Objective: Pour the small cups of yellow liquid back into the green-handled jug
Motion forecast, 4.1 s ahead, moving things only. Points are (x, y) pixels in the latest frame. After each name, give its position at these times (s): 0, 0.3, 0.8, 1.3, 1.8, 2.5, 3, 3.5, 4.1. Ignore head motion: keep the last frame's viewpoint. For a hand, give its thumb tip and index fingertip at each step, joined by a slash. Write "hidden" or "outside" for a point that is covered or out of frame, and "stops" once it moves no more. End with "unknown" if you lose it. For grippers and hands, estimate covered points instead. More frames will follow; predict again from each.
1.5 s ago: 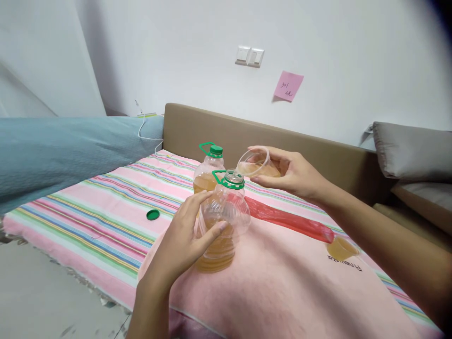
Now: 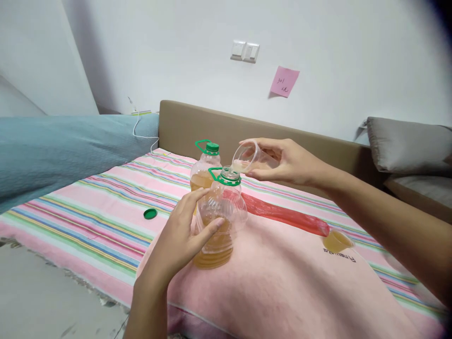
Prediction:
small clear plastic cup: (253, 158) (253, 158) (252, 156) (251, 155) (249, 152) (241, 148) stops
left hand: (220, 216)/(213, 192) (220, 216)/(213, 191) (220, 216)/(212, 192) (220, 217)/(212, 192) (220, 216)/(213, 191) (243, 157)/(217, 138) (238, 156)/(229, 145) (236, 158)/(228, 146) (234, 154)/(226, 143)
right hand: (246, 176)/(237, 150) (246, 176)/(236, 149) (246, 176)/(234, 151) (245, 176)/(233, 158) (245, 176)/(236, 156) (245, 175)/(226, 160) (254, 118)/(255, 94) (277, 109)/(264, 126) (251, 134)/(261, 123)

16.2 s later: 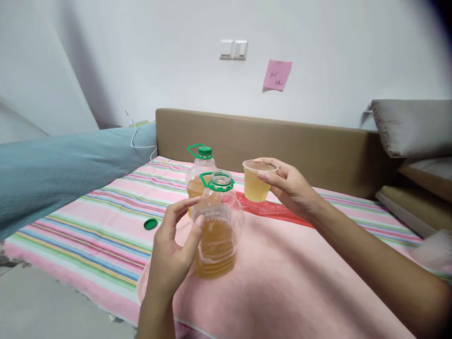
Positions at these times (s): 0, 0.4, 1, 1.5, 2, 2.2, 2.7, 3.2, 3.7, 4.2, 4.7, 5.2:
small clear plastic cup: (258, 180) (250, 178) (247, 179) (248, 178) (247, 175) (247, 174) (247, 172) (246, 171) (246, 170) (244, 167) (245, 164) (245, 161)
left hand: (201, 216)/(197, 201) (203, 217)/(200, 202) (207, 218)/(205, 201) stops
right hand: (256, 174)/(253, 163) (247, 173)/(246, 162) (242, 175)/(242, 163) (241, 179)/(242, 164) (239, 177)/(240, 161) (238, 177)/(240, 160) (237, 178)/(238, 160) (236, 179)/(237, 159) (236, 180)/(237, 159) (235, 182)/(235, 158) stops

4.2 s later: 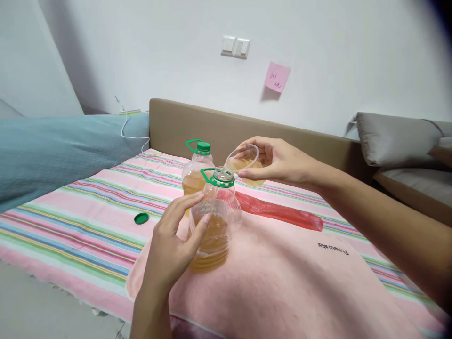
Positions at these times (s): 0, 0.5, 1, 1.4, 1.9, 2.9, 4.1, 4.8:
small clear plastic cup: (246, 165) (247, 162) (247, 160) (246, 158) (244, 157) (237, 153) (226, 152) (228, 144)
left hand: (207, 215)/(205, 197) (208, 214)/(206, 197) (207, 214)/(206, 197) (208, 214)/(206, 197) (207, 215)/(205, 198) (206, 215)/(203, 198) (233, 155)/(204, 135) (222, 160)/(198, 142)
right hand: (237, 179)/(237, 156) (238, 180)/(236, 155) (238, 181)/(236, 157) (239, 180)/(234, 157) (240, 179)/(231, 160) (238, 178)/(222, 157) (230, 177)/(218, 157) (241, 121)/(252, 115)

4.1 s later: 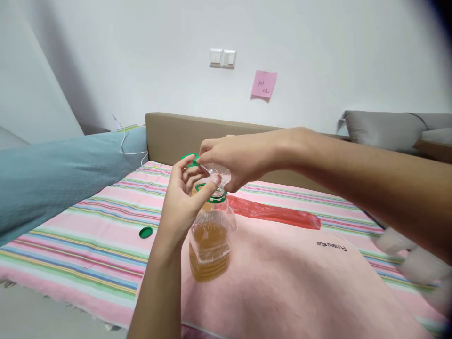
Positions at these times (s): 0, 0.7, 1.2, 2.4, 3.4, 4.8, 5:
left hand: (223, 177)/(197, 157) (214, 181)/(192, 164) (213, 183)/(190, 167) (209, 187)/(187, 169) (217, 193)/(185, 169) (208, 186)/(187, 172) (209, 186)/(188, 172)
right hand: (222, 194)/(211, 178) (226, 150)/(238, 136) (230, 145)/(235, 144) (252, 142)/(243, 122) (226, 157)/(244, 121) (250, 135)/(224, 134) (251, 134)/(224, 136)

